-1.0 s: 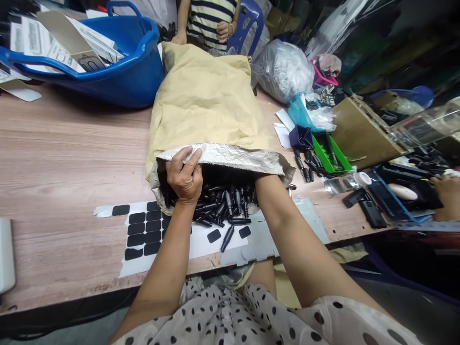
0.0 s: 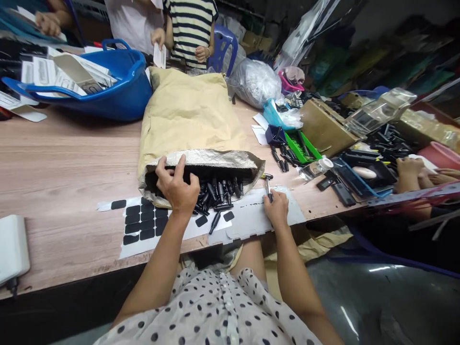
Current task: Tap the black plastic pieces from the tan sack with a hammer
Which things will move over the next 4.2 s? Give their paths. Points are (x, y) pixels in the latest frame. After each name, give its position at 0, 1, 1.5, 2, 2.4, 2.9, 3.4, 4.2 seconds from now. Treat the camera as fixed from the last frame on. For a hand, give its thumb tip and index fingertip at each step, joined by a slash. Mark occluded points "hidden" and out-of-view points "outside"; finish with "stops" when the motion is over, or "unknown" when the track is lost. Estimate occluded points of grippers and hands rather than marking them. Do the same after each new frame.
small hammer: (269, 190) (251, 231) (239, 236) (230, 237) (246, 226) (247, 222) stops
left hand: (189, 177)/(183, 159) (210, 219)/(210, 215) (212, 219)/(214, 216) (213, 219)/(215, 216) (212, 221)/(215, 216) (218, 232)/(221, 229) (207, 262)/(210, 253) (168, 203)/(168, 198)
right hand: (265, 196)/(267, 190) (248, 242)/(247, 226) (239, 246)/(233, 229) (235, 247)/(228, 231) (250, 237)/(244, 223) (250, 234)/(244, 220) stops

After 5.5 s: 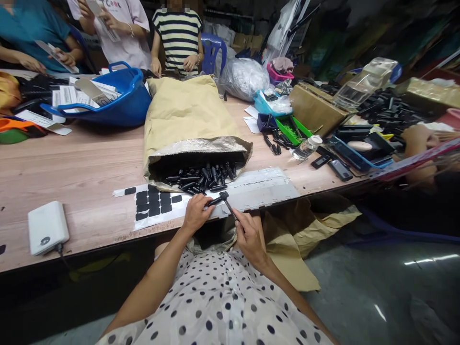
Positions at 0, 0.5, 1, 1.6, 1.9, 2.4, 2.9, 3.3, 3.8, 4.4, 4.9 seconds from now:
small hammer: (230, 208) (224, 212) (243, 204) (241, 203) (241, 202) (240, 203) (240, 202) (241, 203) (242, 205) (230, 209) (241, 203)
black plastic piece: (213, 201) (212, 202) (216, 201) (218, 200) (225, 233) hidden hidden hidden hidden hidden hidden
black plastic piece: hidden hidden hidden hidden hidden (185, 191) (183, 195) (212, 204) (216, 201) stops
left hand: (212, 205)/(213, 201) (212, 205)/(214, 202) (212, 206)/(213, 202) (212, 203)/(213, 204) (217, 234)/(221, 230) (193, 197)/(191, 194) (181, 197)/(177, 197) (209, 206)/(207, 205) (211, 204)/(212, 202) stops
right hand: (237, 221)/(230, 208) (233, 224)/(224, 210) (249, 217)/(244, 204) (246, 218)/(242, 203) (245, 218)/(242, 203) (245, 217)/(241, 202) (245, 218)/(241, 202) (245, 217)/(241, 202) (242, 218)/(239, 203) (234, 223)/(227, 207) (243, 217)/(240, 202)

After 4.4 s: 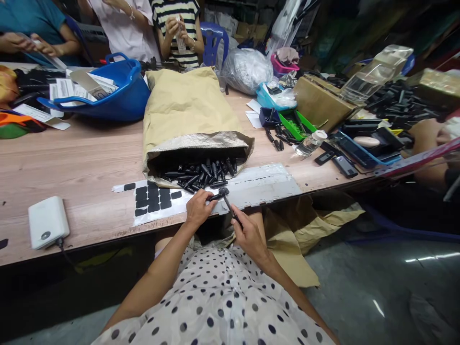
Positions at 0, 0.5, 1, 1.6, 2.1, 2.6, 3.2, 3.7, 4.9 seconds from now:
small hammer: (229, 205) (241, 199) (246, 199) (246, 197) (245, 196) (245, 196) (246, 198) (233, 204) (245, 200)
black plastic piece: (214, 196) (217, 195) (219, 194) (224, 212) hidden hidden hidden hidden hidden
black plastic piece: hidden hidden hidden hidden hidden (187, 182) (212, 196) (213, 197) (217, 195)
left hand: (212, 200)/(213, 198) (212, 199)/(213, 197) (210, 196)/(213, 199) (216, 214)/(217, 215) (212, 217)/(214, 214) (186, 183)/(184, 182) (210, 199)/(209, 196) (211, 199)/(212, 195) (209, 195)/(211, 199)
right hand: (233, 220)/(226, 203) (243, 214)/(240, 199) (245, 213)/(243, 197) (244, 213)/(243, 198) (244, 213)/(244, 197) (244, 213)/(243, 197) (245, 214)/(245, 198) (237, 220)/(234, 205) (246, 217)/(244, 201)

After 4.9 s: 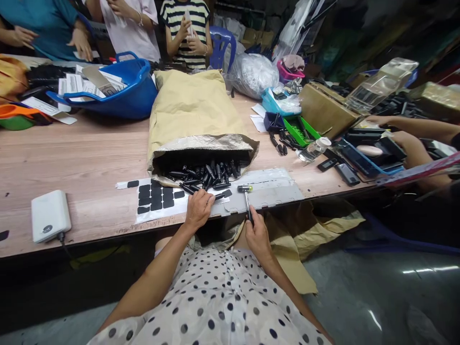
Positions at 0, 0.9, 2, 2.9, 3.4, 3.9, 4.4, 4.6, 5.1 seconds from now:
small hammer: (247, 202) (244, 200) (242, 200) (243, 201) (244, 204) (232, 208) (231, 208) (244, 203) (245, 200)
black plastic piece: (188, 189) (188, 189) (185, 200) (213, 199) (217, 199) (216, 200) (217, 200) stops
left hand: (211, 196)/(213, 200) (224, 229)/(222, 227) (191, 201)/(186, 183) (212, 202)/(213, 195) (213, 202)/(214, 198) (213, 202)/(215, 199) (214, 202)/(215, 199) (213, 201)/(215, 198) (212, 198)/(215, 197)
right hand: (247, 220)/(246, 204) (243, 217)/(243, 202) (242, 217)/(243, 202) (240, 217)/(242, 202) (248, 220)/(245, 206) (238, 224)/(232, 207) (235, 224)/(230, 208) (246, 221)/(243, 204) (245, 220)/(242, 203)

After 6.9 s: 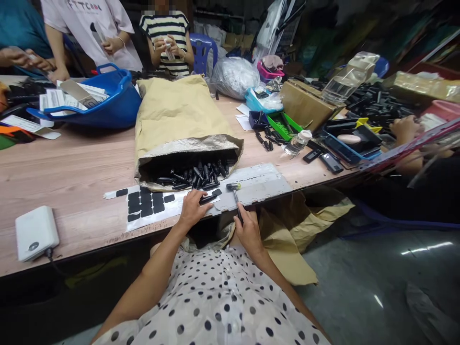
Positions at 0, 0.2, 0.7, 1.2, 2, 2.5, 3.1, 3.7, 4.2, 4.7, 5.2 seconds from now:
small hammer: (236, 199) (239, 201) (225, 207) (226, 208) (235, 201) (239, 200) (238, 199) stops
black plastic piece: (208, 199) (209, 197) (209, 200) (210, 199) (209, 199) (211, 198) (220, 217) hidden hidden hidden hidden
black plastic piece: hidden hidden hidden hidden hidden hidden hidden hidden (174, 192) (207, 199) (207, 198)
left hand: (209, 203)/(207, 197) (204, 202)/(205, 198) (207, 202)/(209, 199) (209, 202)/(211, 199) (208, 202)/(210, 198) (207, 200)/(210, 198) (212, 220)/(214, 218) (186, 192)/(186, 188) (174, 196)/(172, 195) (205, 202)/(204, 200) (206, 201)/(206, 199)
right hand: (237, 216)/(235, 201) (241, 216)/(239, 202) (230, 224)/(226, 209) (230, 225)/(225, 211) (237, 219)/(235, 205) (239, 218)/(238, 202) (239, 217)/(237, 202) (239, 218)/(236, 201) stops

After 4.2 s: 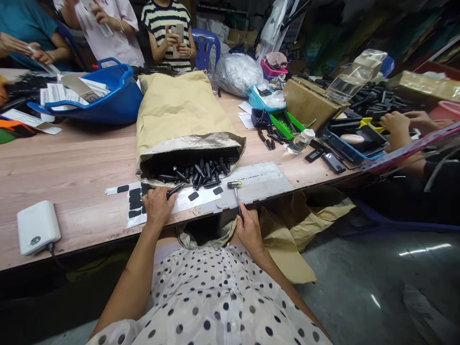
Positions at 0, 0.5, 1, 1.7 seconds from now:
small hammer: (236, 197) (237, 198) (235, 198) (223, 204)
black plastic piece: (175, 190) (208, 197) stops
left hand: (174, 193)/(172, 192) (205, 200)/(204, 198) (207, 199)/(206, 197) (207, 199)/(208, 197)
right hand: (238, 216)/(236, 200) (237, 216)/(237, 200) (238, 219)/(235, 202) (231, 224)/(225, 207)

